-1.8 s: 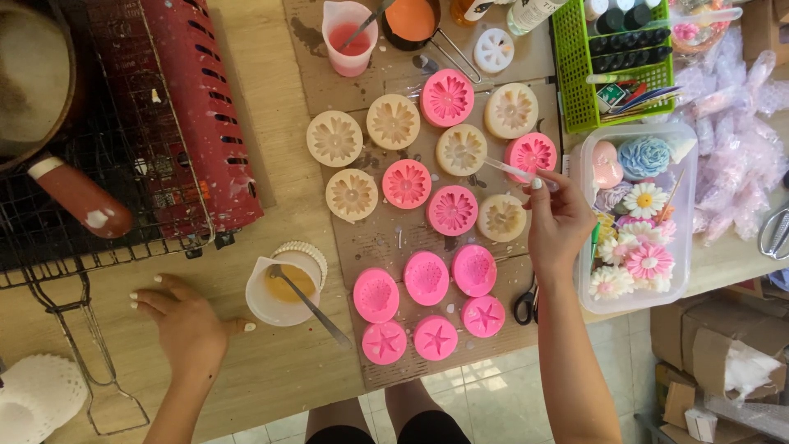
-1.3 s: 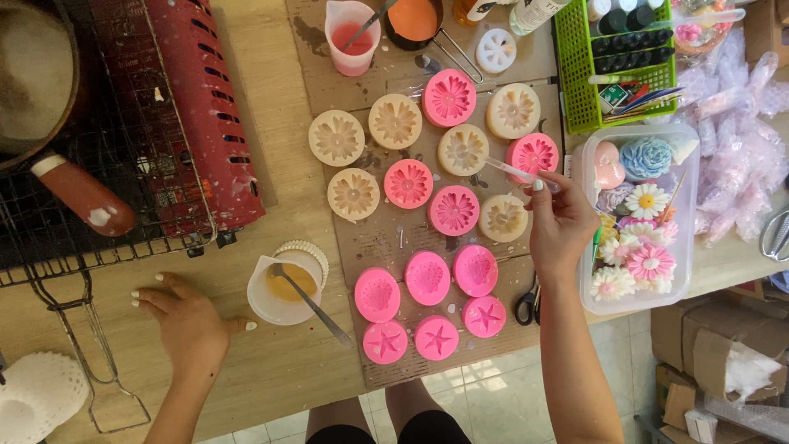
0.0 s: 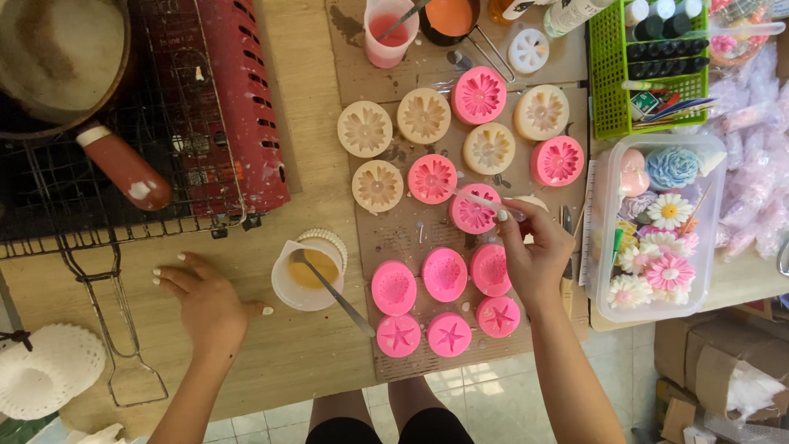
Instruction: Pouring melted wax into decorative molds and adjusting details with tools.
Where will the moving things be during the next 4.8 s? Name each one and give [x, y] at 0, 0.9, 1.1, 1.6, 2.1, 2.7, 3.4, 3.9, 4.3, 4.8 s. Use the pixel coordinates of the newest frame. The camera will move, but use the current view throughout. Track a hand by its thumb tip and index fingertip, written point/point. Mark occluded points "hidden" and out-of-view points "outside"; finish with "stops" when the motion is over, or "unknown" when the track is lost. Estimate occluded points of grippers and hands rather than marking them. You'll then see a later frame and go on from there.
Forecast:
clear plastic pipette: [487, 203] [485, 204] [487, 200] [487, 199] [486, 201] [476, 194] [446, 250] [338, 297] [339, 292] [349, 293]
right hand: [502, 212]/[506, 203] [498, 211]/[505, 203] [499, 207]/[505, 199] [499, 205]/[505, 199] [496, 208]/[502, 199] [491, 205]/[496, 197] [499, 273]/[498, 269] [357, 326]/[355, 319] [352, 312]/[350, 301] [367, 314]/[363, 298]

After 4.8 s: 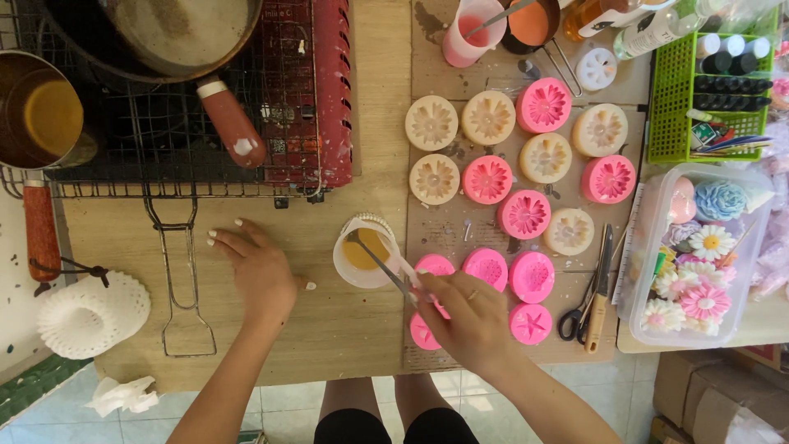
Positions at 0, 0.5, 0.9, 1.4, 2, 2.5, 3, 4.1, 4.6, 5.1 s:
clear plastic pipette: [408, 270] [493, 213] [497, 199] [488, 204] [488, 203] [421, 275] [421, 275] [419, 271] [420, 273] [419, 282]
right hand: [421, 293]/[424, 277] [528, 226]/[525, 212] [515, 210]/[516, 197] [504, 213]/[506, 205] [503, 209]/[507, 203] [451, 299]/[457, 287] [442, 297]/[445, 280] [449, 298]/[453, 287] [441, 305]/[452, 286] [441, 315]/[456, 298]

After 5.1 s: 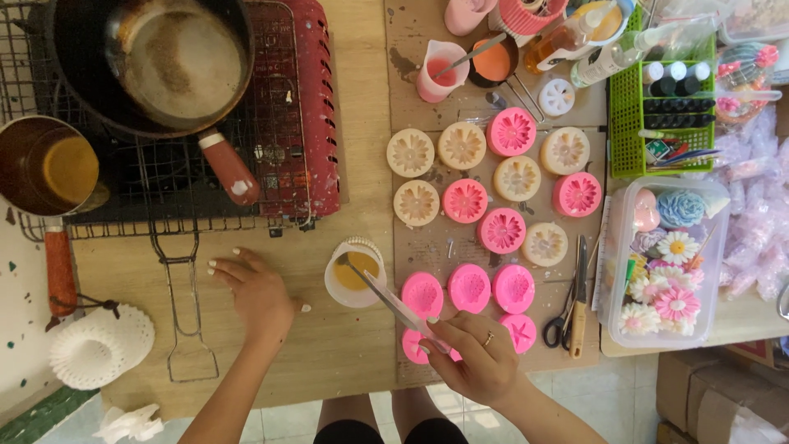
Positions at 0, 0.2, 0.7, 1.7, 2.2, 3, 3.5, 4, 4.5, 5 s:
clear plastic pipette: [402, 308] [403, 320] outside outside outside [522, 431] [564, 118] [493, 63] [485, 55] [477, 58]
left hand: [309, 309]/[236, 251] [308, 307]/[232, 249] [297, 285]/[225, 235] [297, 286]/[221, 230] [297, 291]/[224, 232] [298, 287]/[225, 233] [306, 291]/[231, 235] [307, 296]/[240, 237] stops
right hand: [425, 337]/[436, 321] [418, 341]/[424, 326] outside outside outside outside [618, 143]/[614, 133] [525, 56]/[531, 60] [496, 44]/[506, 49] [500, 48]/[506, 49]

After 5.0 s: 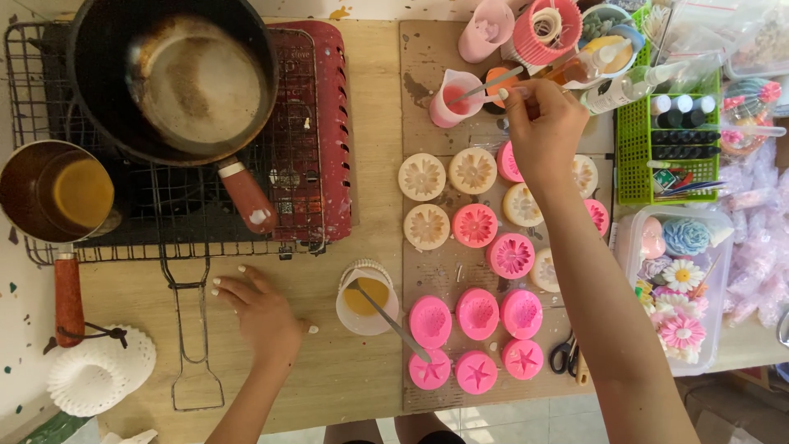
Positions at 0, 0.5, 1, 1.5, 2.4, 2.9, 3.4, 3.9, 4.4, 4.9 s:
clear plastic pipette: [489, 99] [495, 98] [574, 190] [576, 272] [569, 275] [568, 273] [592, 255] [529, 111] [496, 100] [492, 100]
right hand: [512, 90]/[519, 91] [511, 89]/[522, 89] [611, 188]/[596, 196] [614, 280]/[602, 276] [587, 281]/[586, 279] [586, 281]/[586, 280] [630, 271]/[628, 271] [570, 107]/[568, 114] [513, 89]/[521, 95] [510, 88]/[519, 92]

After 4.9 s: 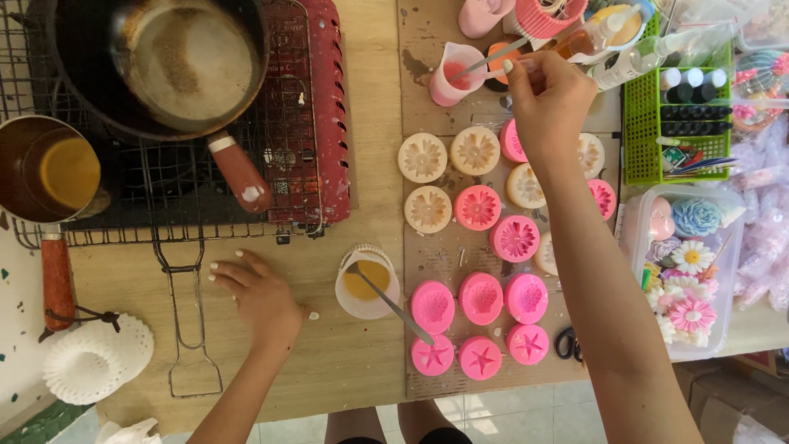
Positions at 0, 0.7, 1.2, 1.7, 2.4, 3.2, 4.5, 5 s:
clear plastic pipette: [493, 74] [577, 150] [613, 281] [611, 277] [603, 273] [606, 268] [608, 269] [629, 200]
left hand: [317, 316]/[236, 254] [306, 321]/[236, 254] [301, 314]/[228, 252] [303, 317]/[225, 254] [301, 319]/[225, 258] [306, 320]/[231, 257] stops
right hand: [511, 61]/[521, 65] [643, 156]/[623, 163] [663, 303]/[653, 298] [648, 293]/[640, 287] [635, 285]/[629, 285] [633, 277]/[628, 278] [638, 279]/[634, 278] [681, 220]/[674, 231]

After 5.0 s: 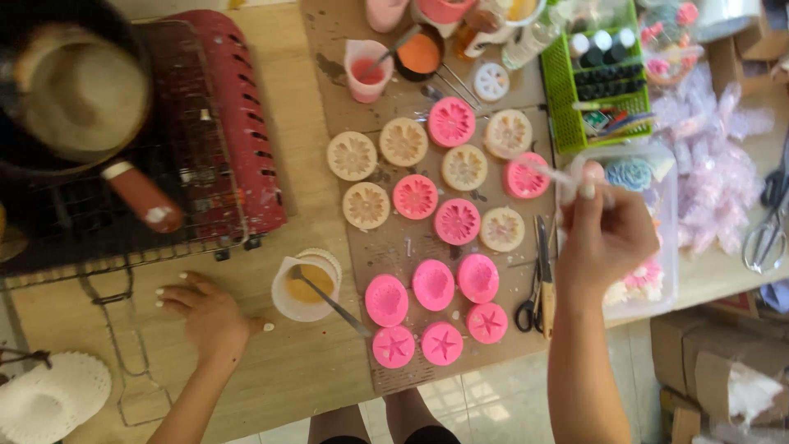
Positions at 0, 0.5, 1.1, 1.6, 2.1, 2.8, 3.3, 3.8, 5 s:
clear plastic pipette: [547, 171] [421, 81] [413, 76] [460, 98] [553, 253] [510, 273] stops
metal spoon for yellow wax: [330, 301] [330, 301] [330, 301] [330, 301] [330, 301] [330, 301] [296, 301] [294, 303] [281, 300]
left hand: [269, 330]/[184, 276] [274, 330]/[188, 276] [276, 325]/[183, 273] [276, 319]/[187, 268] [267, 314]/[174, 264] [271, 311]/[183, 264] [266, 318]/[183, 269] [259, 309]/[171, 270] [264, 309]/[177, 262]
right hand: [590, 185]/[586, 196] [450, 75]/[456, 88] [432, 68]/[442, 77] [496, 120]/[501, 109] [556, 272]/[564, 265] [378, 333]/[381, 295] [318, 325]/[297, 315] [293, 319]/[297, 307] [275, 307]/[277, 299]

